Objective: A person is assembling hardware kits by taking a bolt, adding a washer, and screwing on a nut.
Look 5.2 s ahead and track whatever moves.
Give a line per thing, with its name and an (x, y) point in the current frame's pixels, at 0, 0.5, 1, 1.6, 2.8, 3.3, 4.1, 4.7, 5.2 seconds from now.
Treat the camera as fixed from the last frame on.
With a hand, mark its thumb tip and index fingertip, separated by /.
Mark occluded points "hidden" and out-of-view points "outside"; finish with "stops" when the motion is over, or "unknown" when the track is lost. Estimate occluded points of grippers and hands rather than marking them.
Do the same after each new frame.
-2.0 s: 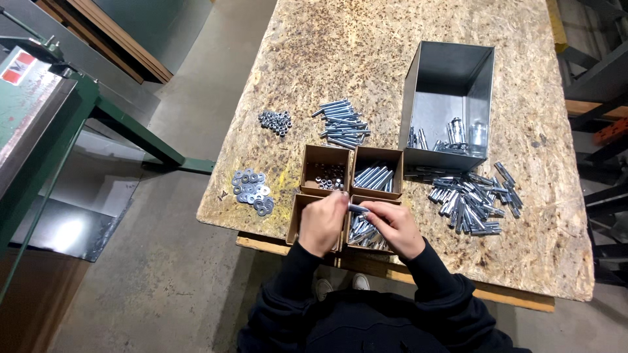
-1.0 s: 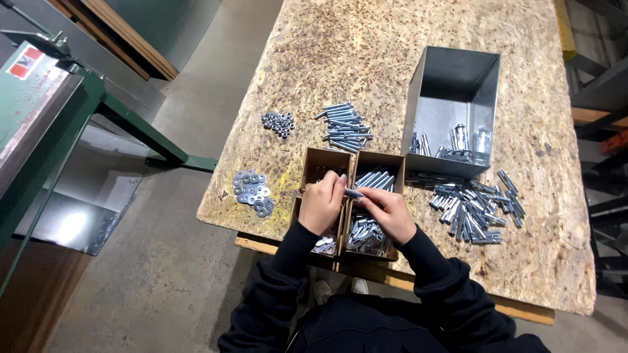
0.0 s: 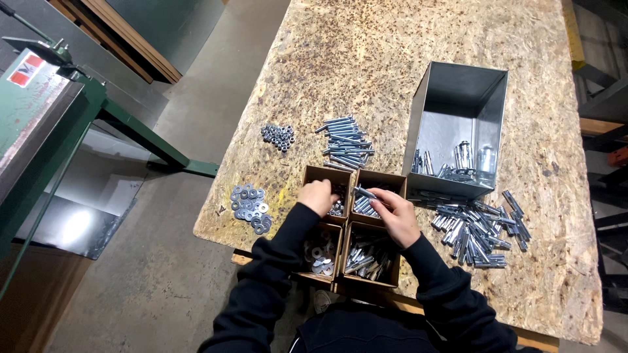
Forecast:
steel anchor bolt: (367, 193) (371, 202) (356, 215) (385, 231) (414, 233) (389, 200) hidden hidden hidden
left hand: (339, 192)/(326, 192) (330, 194)/(326, 188) (334, 216)/(334, 201) (323, 247)/(317, 243) (387, 242)/(384, 233) (390, 199)/(390, 195) (380, 205)/(374, 204) (368, 206)/(367, 208) (359, 207)/(358, 209)
right hand: (371, 201)/(366, 191) (377, 211)/(372, 200) (362, 224)/(358, 211) (395, 237)/(388, 227) (430, 238)/(425, 228) (420, 225)/(423, 207) (459, 200)/(461, 189) (427, 152)/(428, 148) (416, 156)/(422, 156)

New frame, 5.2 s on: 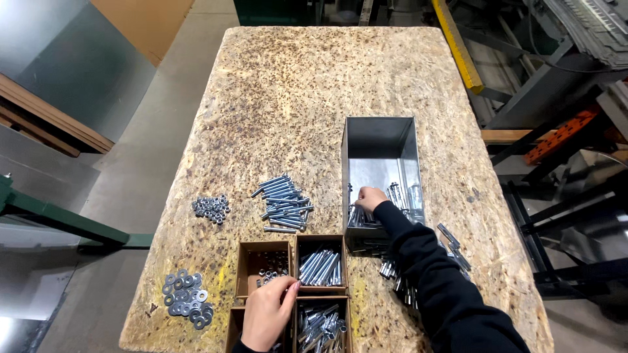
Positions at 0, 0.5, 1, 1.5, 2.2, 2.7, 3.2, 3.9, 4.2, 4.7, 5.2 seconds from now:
steel anchor bolt: hidden (386, 202) (338, 296) (306, 352) (305, 339) (291, 334) (283, 316) (295, 300) (296, 300) (292, 301) (287, 307)
metal anchor sleeve: hidden (385, 202) (341, 285) (308, 348) (308, 331) (293, 331) (286, 315) (297, 298) (297, 299) (294, 299) (289, 308)
left hand: (296, 286)/(297, 286) (304, 277)/(309, 268) (307, 318)/(312, 296) outside/(292, 350) (284, 344)/(291, 335) (273, 333)/(277, 323) (268, 300)/(272, 337) (278, 300)/(285, 292) (282, 289)/(278, 301) (273, 290)/(280, 298) (271, 288)/(270, 314)
right hand: (355, 204)/(361, 203) (402, 207)/(393, 204) (365, 287)/(352, 278) (315, 344)/(304, 336) (316, 331)/(307, 321) (296, 332)/(290, 321) (286, 323)/(280, 311) (302, 298)/(297, 287) (302, 298)/(296, 287) (300, 301)/(294, 290) (293, 309)/(287, 295)

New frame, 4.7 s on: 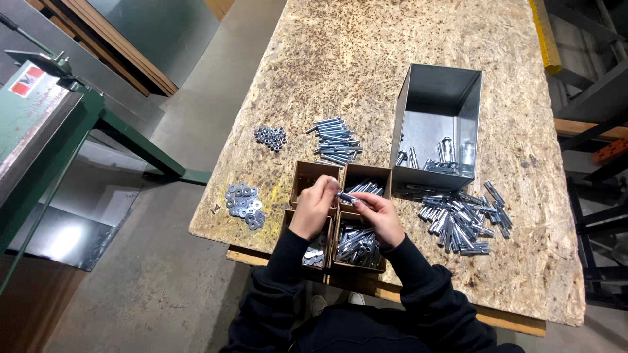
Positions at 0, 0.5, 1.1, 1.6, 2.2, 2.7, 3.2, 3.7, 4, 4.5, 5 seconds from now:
steel anchor bolt: (346, 198) (343, 199) (353, 192) (370, 194) (342, 202) (369, 202) (365, 219) (398, 211) (413, 210) (391, 189) hidden
metal anchor sleeve: (347, 198) (345, 199) (354, 192) (371, 194) (343, 202) (369, 202) (363, 219) (359, 204) hidden hidden hidden
left hand: (334, 182)/(336, 195) (332, 181)/(326, 205) (323, 175)/(318, 182) (324, 194)/(316, 193) (337, 205)/(340, 192) (306, 235)/(307, 233) (361, 225)/(363, 208) (347, 202)/(349, 195) (378, 236)/(380, 232) (337, 208)/(338, 204) (325, 211)/(327, 211)
right hand: (353, 200)/(348, 191) (349, 200)/(344, 190) (359, 195)/(354, 187) (374, 197)/(370, 189) (350, 200)/(344, 192) (380, 206)/(372, 197) (373, 217)/(363, 210) (415, 210)/(410, 205) (439, 200)/(431, 201) (401, 182)/(400, 177) (363, 182)/(367, 178)

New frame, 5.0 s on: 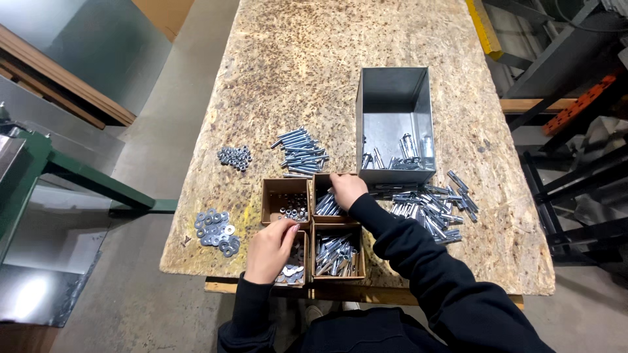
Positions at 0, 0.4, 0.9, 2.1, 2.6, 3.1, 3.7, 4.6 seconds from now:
steel anchor bolt: hidden hidden hidden (384, 125) (363, 162) (300, 224) (296, 218) (301, 207)
left hand: (295, 228)/(298, 226) (309, 212)/(311, 211) (330, 187)/(329, 187) (300, 195)/(300, 195) (279, 216)/(278, 200) (296, 228)/(296, 219) (284, 215)/(286, 209) (294, 195)/(288, 199)
right hand: (333, 189)/(336, 184) (360, 174)/(361, 170) (401, 140)/(402, 139) (384, 122)/(386, 109) (369, 162)/(366, 137) (306, 226)/(297, 220) (298, 217)/(291, 225) (303, 206)/(294, 208)

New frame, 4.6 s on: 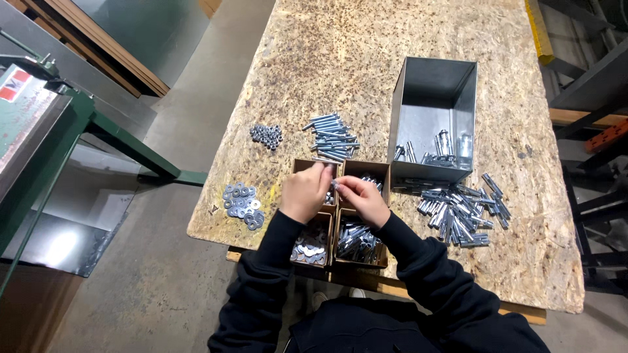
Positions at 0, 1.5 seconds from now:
left hand: (331, 172)/(324, 175) (345, 195)/(350, 173)
right hand: (338, 185)/(329, 185) (350, 190)/(341, 189)

